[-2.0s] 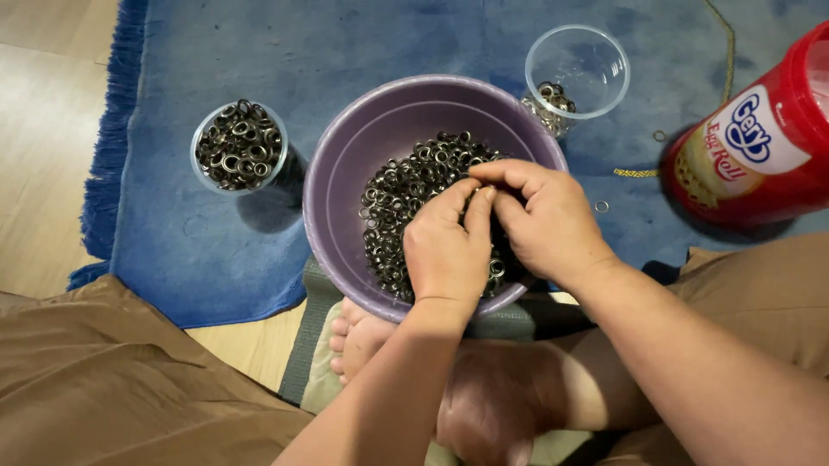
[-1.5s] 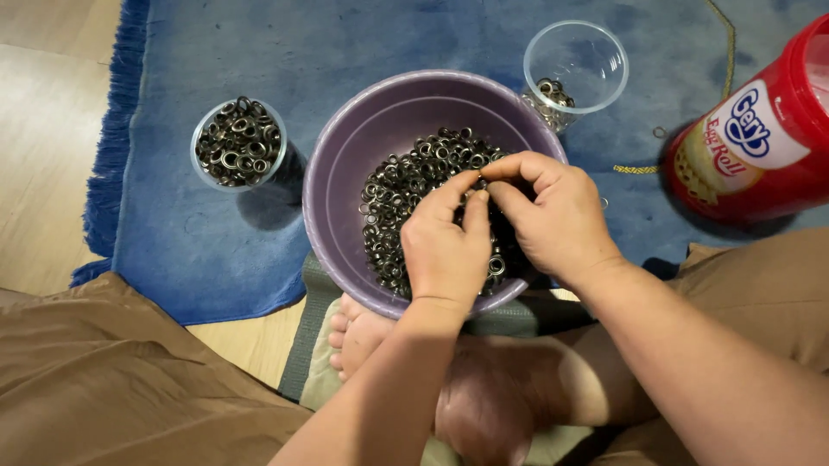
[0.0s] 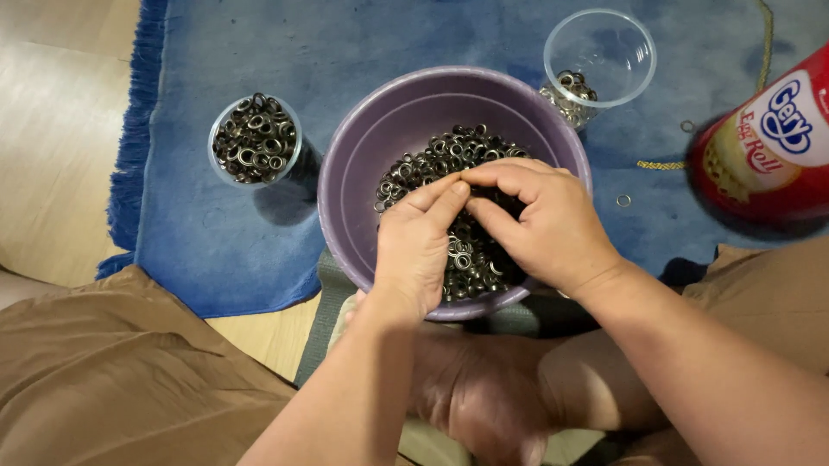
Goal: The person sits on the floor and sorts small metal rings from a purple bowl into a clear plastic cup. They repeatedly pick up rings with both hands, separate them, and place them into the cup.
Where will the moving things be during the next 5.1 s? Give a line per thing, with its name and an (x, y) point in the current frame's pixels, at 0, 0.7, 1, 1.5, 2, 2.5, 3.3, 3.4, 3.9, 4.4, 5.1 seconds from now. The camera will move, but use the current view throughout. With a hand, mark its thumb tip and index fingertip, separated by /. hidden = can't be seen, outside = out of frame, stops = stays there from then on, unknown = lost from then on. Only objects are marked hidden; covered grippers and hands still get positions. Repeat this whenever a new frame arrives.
small metal ring: hidden (466, 198) (473, 192) (473, 194) (546, 120) (576, 91) hidden hidden hidden hidden hidden
small metal ring: hidden hidden hidden hidden hidden hidden (464, 208) (464, 210) (488, 171) (602, 85) hidden
left hand: (465, 183)/(462, 171) (465, 210)/(460, 201) (480, 221)/(474, 179) (468, 211)/(464, 204) (469, 211)/(465, 211) (470, 216)/(467, 217) (451, 207)/(451, 184) (450, 203)/(461, 188) (462, 208)/(460, 199) (468, 212)/(473, 214) (454, 206)/(456, 192)
right hand: (472, 201)/(460, 179) (480, 213)/(473, 203) (485, 200)/(471, 185) (489, 199)/(474, 176) (552, 120)/(545, 116) (602, 89)/(578, 83) (478, 221)/(464, 210) (470, 220)/(475, 221) (492, 165)/(491, 169) (606, 90)/(609, 73) (483, 194)/(469, 182)

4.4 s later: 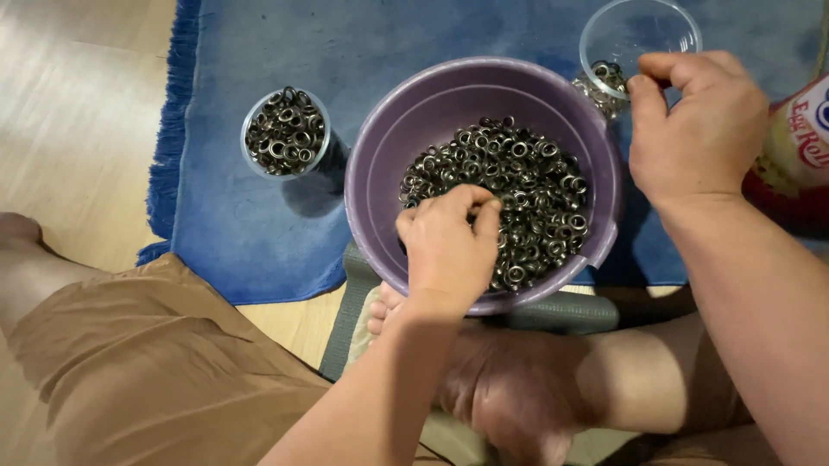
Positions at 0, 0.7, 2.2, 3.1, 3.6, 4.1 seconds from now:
small metal ring: hidden (490, 183) (628, 72) hidden hidden hidden
left hand: (492, 204)/(497, 207) (478, 199)/(480, 185) (488, 216)/(470, 208) (484, 202)/(483, 187) (489, 195)/(485, 177) (498, 221)/(484, 201)
right hand: (641, 78)/(645, 59) (508, 187)/(493, 174) (639, 77)/(629, 73) (506, 192)/(489, 180) (502, 192)/(495, 183) (534, 204)/(509, 176)

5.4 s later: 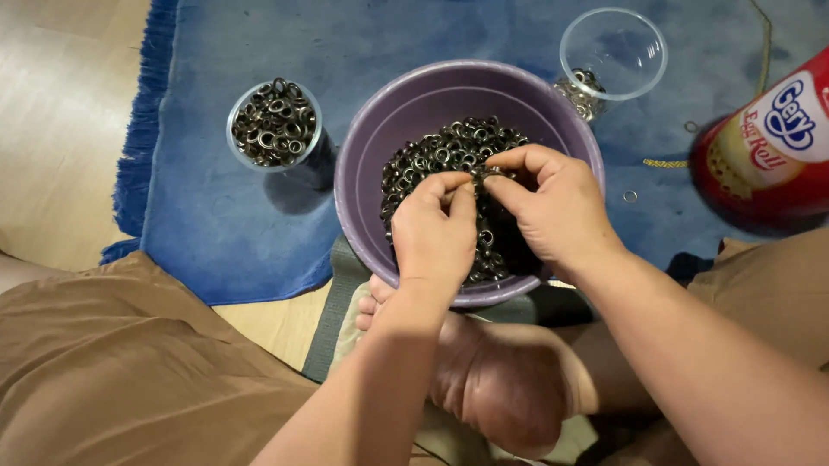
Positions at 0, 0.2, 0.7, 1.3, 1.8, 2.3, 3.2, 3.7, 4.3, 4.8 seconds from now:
small metal ring: (481, 173) (488, 175) (483, 175) (471, 186) (466, 184) (592, 93) hidden hidden hidden hidden
small metal ring: hidden hidden hidden hidden hidden hidden (507, 164) (605, 89) hidden hidden
left hand: (464, 187)/(468, 179) (465, 190)/(466, 181) (473, 178)/(475, 172) (465, 190)/(463, 171) (457, 191)/(459, 167) (459, 188)/(462, 190) (465, 184)/(471, 187) (491, 205)/(489, 197) (494, 191)/(491, 191) (468, 190)/(476, 183)
right hand: (489, 179)/(486, 157) (495, 180)/(486, 168) (485, 185)/(482, 162) (482, 195)/(477, 155) (473, 196)/(468, 180) (602, 98)/(593, 99) (517, 168)/(507, 163) (610, 93)/(602, 100) (623, 88)/(623, 85) (477, 201)/(467, 180)

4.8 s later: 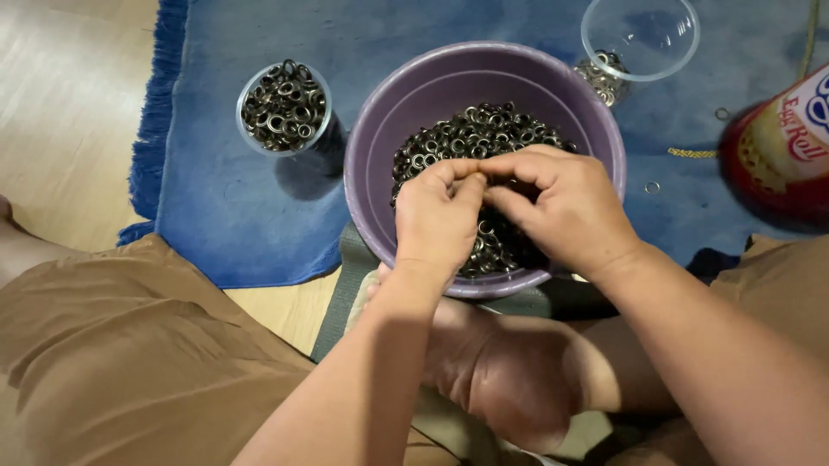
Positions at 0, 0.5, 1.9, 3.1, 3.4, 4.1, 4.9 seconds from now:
small metal ring: (483, 177) (614, 66) hidden hidden hidden hidden hidden
small metal ring: hidden hidden (497, 189) (628, 72) (638, 68) hidden hidden
left hand: (478, 179)/(486, 171) (490, 190)/(478, 178) (485, 185)/(485, 187) (504, 204)/(496, 184) (497, 219)/(485, 219) (497, 185)/(497, 182) (495, 216)/(487, 217)
right hand: (486, 190)/(476, 168) (628, 74)/(624, 59) (510, 201)/(498, 187) (632, 75)/(632, 75) (639, 71)/(646, 73) (514, 190)/(494, 172) (515, 217)/(509, 211)

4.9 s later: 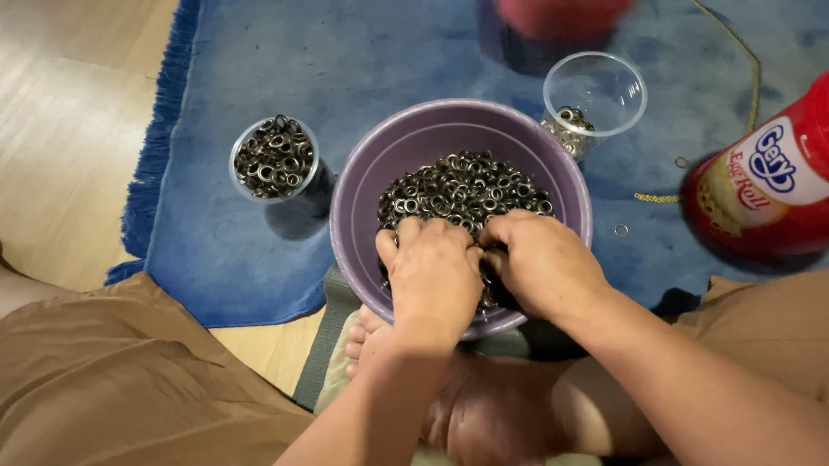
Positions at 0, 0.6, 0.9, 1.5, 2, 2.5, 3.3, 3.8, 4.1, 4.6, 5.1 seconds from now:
left hand: (473, 254)/(466, 254) (474, 256)/(470, 245) (474, 260)/(469, 258) (464, 249)/(469, 248) (468, 243)/(472, 239) (483, 253)/(475, 243) (464, 234)/(466, 236) (463, 255)/(454, 237) (456, 248)/(450, 221) (468, 271)/(462, 251) (467, 241)/(461, 232)
right hand: (491, 256)/(486, 249) (487, 252)/(474, 237) (485, 241)/(480, 232) (483, 248)/(481, 244) (484, 242)/(474, 239) (495, 240)/(471, 229) (481, 238)/(476, 236) (493, 246)/(482, 224) (464, 241)/(439, 199) (494, 243)/(482, 232) (480, 231)/(470, 219)

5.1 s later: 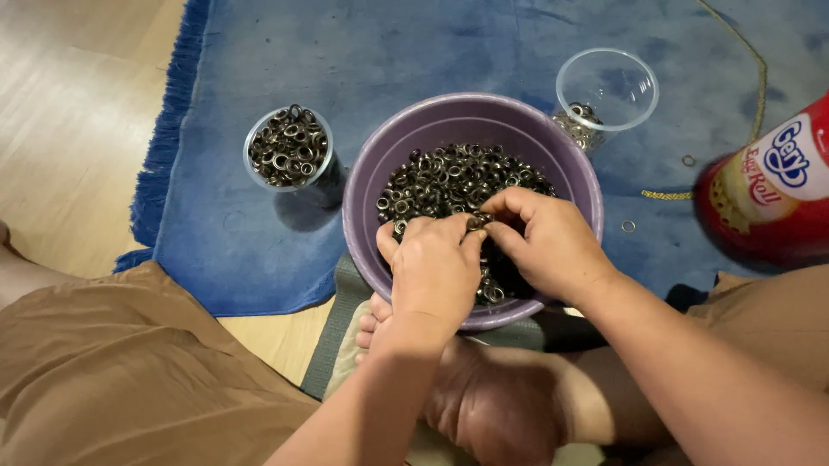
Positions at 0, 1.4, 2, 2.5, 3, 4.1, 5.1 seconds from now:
left hand: (478, 235)/(472, 226) (469, 234)/(472, 231) (479, 256)/(474, 254) (476, 222)/(472, 215) (460, 222)/(460, 213) (458, 233)/(457, 245) (460, 243)/(440, 213)
right hand: (491, 224)/(481, 213) (485, 228)/(476, 224) (490, 253)/(484, 240) (470, 254)/(465, 224) (474, 243)/(469, 231) (477, 218)/(468, 214) (471, 240)/(469, 208)

